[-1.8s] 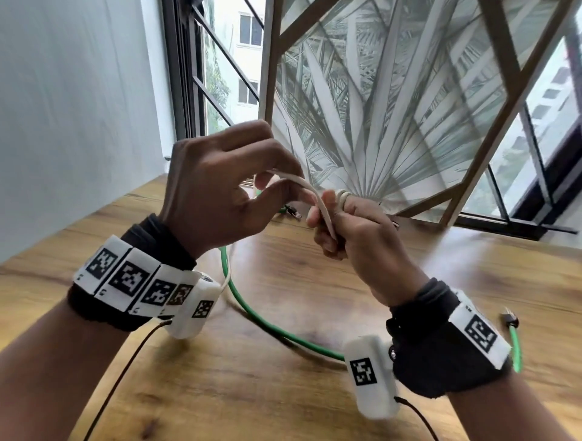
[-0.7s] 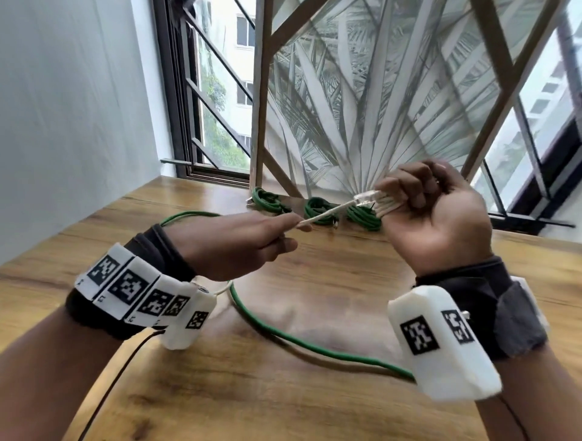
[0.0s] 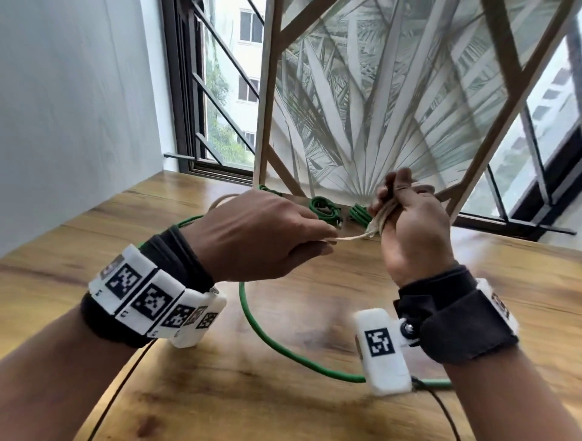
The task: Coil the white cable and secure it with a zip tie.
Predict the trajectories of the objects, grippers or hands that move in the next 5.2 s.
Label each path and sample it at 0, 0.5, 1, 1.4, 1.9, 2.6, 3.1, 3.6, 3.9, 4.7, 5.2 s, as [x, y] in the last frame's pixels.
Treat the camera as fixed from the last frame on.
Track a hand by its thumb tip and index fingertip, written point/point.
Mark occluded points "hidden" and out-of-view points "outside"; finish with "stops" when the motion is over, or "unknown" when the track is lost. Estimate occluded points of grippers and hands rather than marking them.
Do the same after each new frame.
white cable: [377, 223] [324, 219] [308, 177] [303, 164] [325, 168] [356, 166] [360, 155] [390, 171] [341, 174] [314, 207] [316, 173]
long green cable: [261, 335] [261, 335] [261, 335] [261, 335] [238, 313] [234, 328] [236, 319] [230, 315] [228, 317] [239, 346] [239, 346]
left hand: [332, 240]/[334, 234] [315, 194]/[297, 194] [268, 169]/[251, 179] [287, 157]/[279, 167] [275, 185]/[263, 137] [276, 160]/[263, 212] [276, 159]/[257, 208] [265, 199]/[218, 204] [254, 211]/[197, 224] [285, 163]/[291, 176] [297, 160]/[292, 186]
right hand: [399, 176]/[390, 178] [322, 190]/[320, 251] [352, 182]/[376, 211] [354, 179]/[375, 213] [400, 168]/[413, 198] [446, 165]/[459, 190] [445, 164]/[457, 190] [417, 167]/[434, 194] [375, 169]/[403, 201] [324, 180]/[329, 238] [343, 169]/[360, 205]

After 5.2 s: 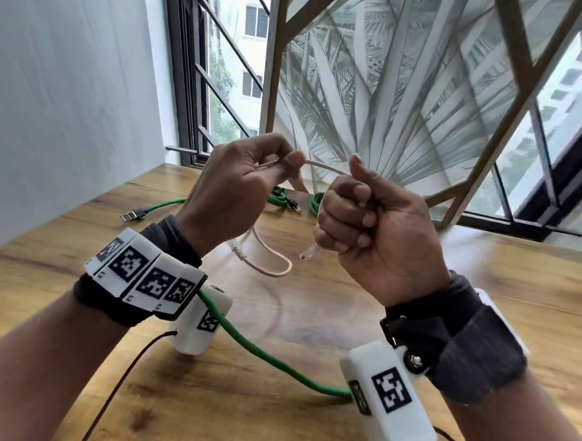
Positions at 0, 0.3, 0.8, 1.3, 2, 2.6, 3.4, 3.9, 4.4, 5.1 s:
white cable: [320, 166] [318, 194] [359, 202] [386, 196] [423, 163] [327, 217] [355, 194] [362, 190] [355, 186] [331, 214]
left hand: [301, 152]/[295, 178] [308, 157]/[305, 182] [331, 227]/[341, 238] [341, 269]/[355, 253] [340, 189]/[332, 192] [309, 150]/[311, 158] [319, 240]/[326, 255] [321, 255]/[319, 272] [320, 239]/[308, 246] [336, 235]/[339, 200]
right hand: [348, 161]/[365, 198] [333, 173]/[360, 212] [393, 156]/[396, 147] [411, 154]/[409, 147] [369, 158]/[379, 182] [343, 174]/[323, 250] [397, 155]/[406, 172] [357, 158]/[341, 185] [323, 183]/[322, 225] [327, 225]/[322, 242]

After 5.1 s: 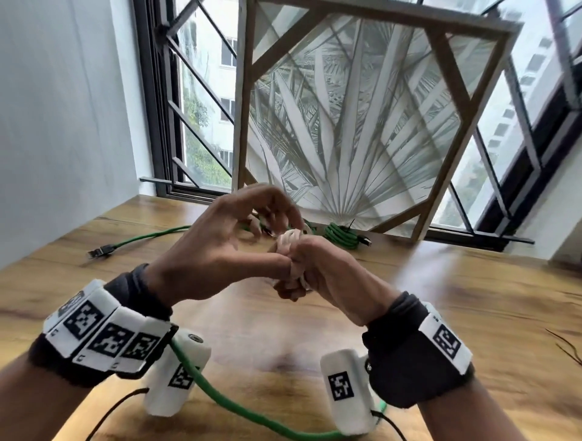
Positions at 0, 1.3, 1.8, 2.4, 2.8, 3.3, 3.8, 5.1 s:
white cable: [291, 246] [298, 231] [301, 228] [312, 220] [312, 220] [321, 217] [297, 243] [283, 227]
left hand: [296, 266]/[299, 231] [280, 225]/[313, 211] [297, 214]/[310, 202] [288, 226]/[311, 195] [315, 239]/[316, 196] [291, 248]/[308, 192] [295, 240]/[306, 211] [276, 211]/[282, 182]
right hand: [287, 256]/[286, 272] [274, 227]/[284, 251] [281, 212]/[296, 244] [271, 224]/[289, 245] [269, 227]/[299, 251] [282, 214]/[306, 244] [307, 189]/[301, 208] [298, 203]/[292, 188]

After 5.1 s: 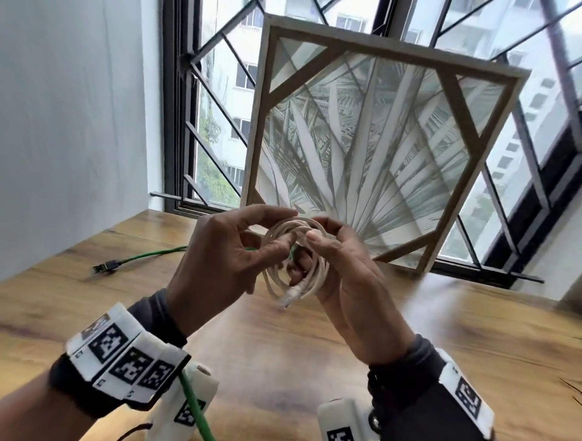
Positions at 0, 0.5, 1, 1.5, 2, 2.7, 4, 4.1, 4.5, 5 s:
white cable: [295, 257] [304, 254] [298, 250] [300, 262] [306, 254] [294, 256] [295, 250] [295, 250] [304, 275] [302, 280]
left hand: [288, 240]/[296, 212] [299, 237]/[309, 214] [293, 227]/[306, 212] [299, 229]/[296, 225] [299, 241]/[308, 215] [306, 227]/[307, 210] [290, 216]/[301, 201] [287, 218]/[299, 200] [303, 237]/[320, 232] [303, 233]/[295, 261]
right hand: [312, 235]/[306, 217] [313, 236]/[312, 221] [296, 256]/[297, 224] [299, 255]/[298, 249] [311, 246]/[304, 238] [306, 257]/[301, 228] [316, 241]/[329, 256] [311, 251]/[326, 266] [304, 248]/[318, 231] [297, 254]/[322, 227]

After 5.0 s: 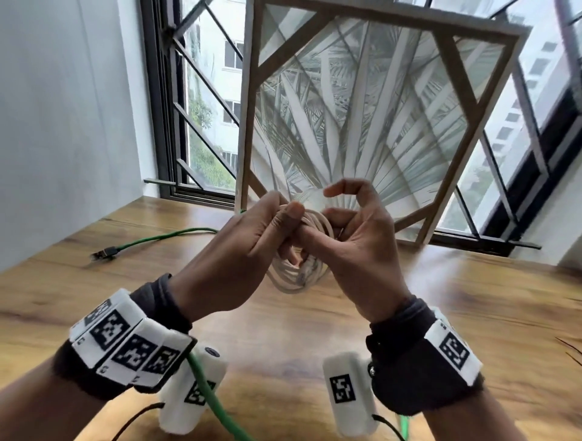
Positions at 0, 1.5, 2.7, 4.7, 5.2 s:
white cable: [300, 253] [297, 237] [278, 220] hidden hidden
left hand: [299, 205]/[292, 235] [293, 206]/[290, 219] [276, 205]/[274, 191] unknown
right hand: [294, 228]/[318, 200] [299, 223]/[313, 199] [295, 218]/[296, 187] [512, 306]/[517, 306] outside

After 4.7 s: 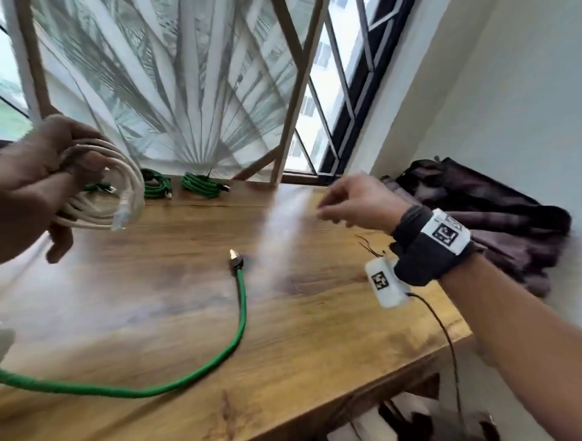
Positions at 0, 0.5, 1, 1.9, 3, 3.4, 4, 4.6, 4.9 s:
white cable: hidden hidden [123, 210] [112, 197] [117, 199] [122, 204] [111, 195] [112, 194] [112, 189]
black zip tie: hidden [371, 244] [377, 242] [216, 177] hidden hidden [130, 163] [122, 165] [122, 158]
right hand: [320, 213]/[324, 213] [375, 248]/[382, 250] [362, 235]/[377, 237] [238, 183]/[229, 184] [140, 192]/[130, 208] [149, 175]/[115, 202] [127, 168]/[102, 182] [145, 175]/[125, 173] [161, 185]/[143, 164]

